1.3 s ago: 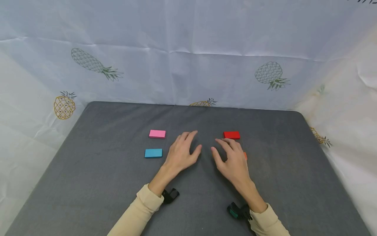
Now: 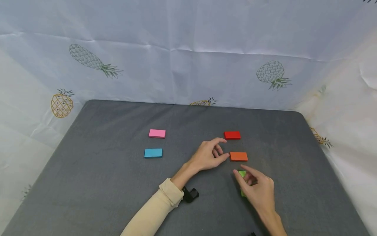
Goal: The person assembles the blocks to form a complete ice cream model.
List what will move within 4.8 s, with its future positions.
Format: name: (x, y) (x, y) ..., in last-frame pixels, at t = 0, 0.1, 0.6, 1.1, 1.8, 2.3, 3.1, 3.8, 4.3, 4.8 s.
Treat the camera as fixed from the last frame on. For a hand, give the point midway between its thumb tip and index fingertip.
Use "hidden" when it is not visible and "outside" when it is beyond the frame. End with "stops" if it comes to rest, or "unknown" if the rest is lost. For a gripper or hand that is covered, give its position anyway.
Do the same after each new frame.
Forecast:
orange block: (239, 157) (239, 157) (239, 157) (239, 157) (238, 155) (239, 155) (232, 156) (220, 156) (210, 155) (205, 156)
lime green block: (243, 182) (243, 182) (243, 182) (244, 183) (244, 183) (244, 183) (238, 182) (229, 181) (222, 181) (213, 179)
left hand: (228, 150) (231, 152) (235, 156) (237, 157) (238, 158) (238, 158) (231, 158) (218, 159) (207, 159) (202, 160)
right hand: (238, 172) (239, 173) (243, 179) (244, 181) (243, 181) (242, 181) (237, 180) (226, 180) (218, 180) (210, 178)

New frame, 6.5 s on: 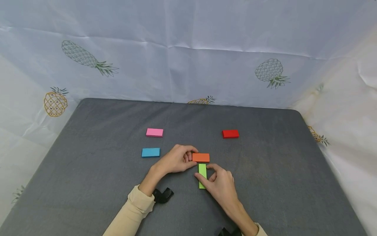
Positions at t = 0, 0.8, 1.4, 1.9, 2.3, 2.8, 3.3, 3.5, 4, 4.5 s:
right hand: (200, 173) (200, 172) (199, 171) (199, 171) (204, 170) (220, 156) (228, 146) (230, 144) (234, 140) (235, 137)

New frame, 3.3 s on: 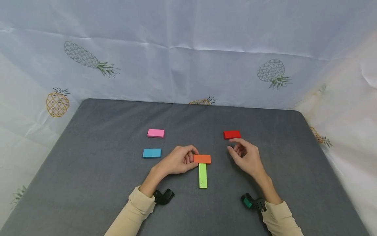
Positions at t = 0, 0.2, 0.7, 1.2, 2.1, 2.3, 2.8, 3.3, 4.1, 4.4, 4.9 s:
right hand: (230, 147) (231, 145) (235, 141) (236, 138) (236, 135) (236, 135) (236, 136) (235, 137) (234, 137) (233, 138) (230, 139)

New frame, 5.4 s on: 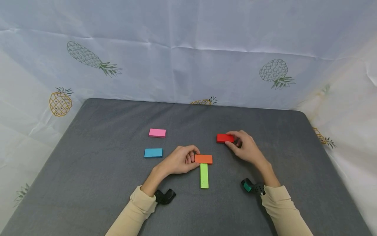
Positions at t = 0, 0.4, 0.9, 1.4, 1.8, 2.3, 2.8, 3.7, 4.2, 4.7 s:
red block: (226, 138) (221, 140) (215, 141) (208, 145) (206, 146) (205, 146) (205, 147) (204, 150) stops
right hand: (227, 140) (223, 142) (215, 144) (209, 147) (207, 148) (208, 148) (213, 148) (212, 151) stops

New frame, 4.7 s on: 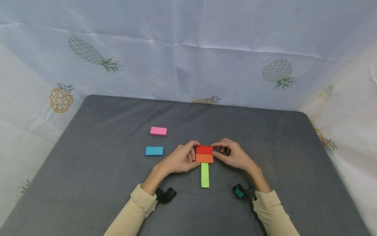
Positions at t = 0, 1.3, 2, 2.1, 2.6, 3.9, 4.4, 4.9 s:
left hand: (201, 157) (201, 157) (199, 159) (198, 160) (188, 164) (156, 157) (147, 154) (148, 154)

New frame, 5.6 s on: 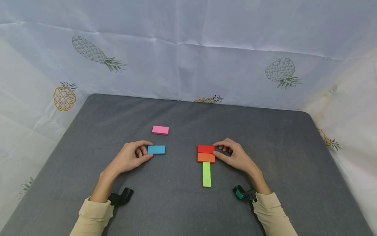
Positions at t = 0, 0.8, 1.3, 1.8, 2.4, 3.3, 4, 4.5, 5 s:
blue block: (157, 149) (161, 147) (169, 144) (176, 143) (185, 141) (196, 140) (197, 140) (198, 140) (202, 140)
left hand: (150, 153) (155, 151) (163, 148) (171, 146) (180, 144) (192, 142) (191, 140) (191, 141) (195, 141)

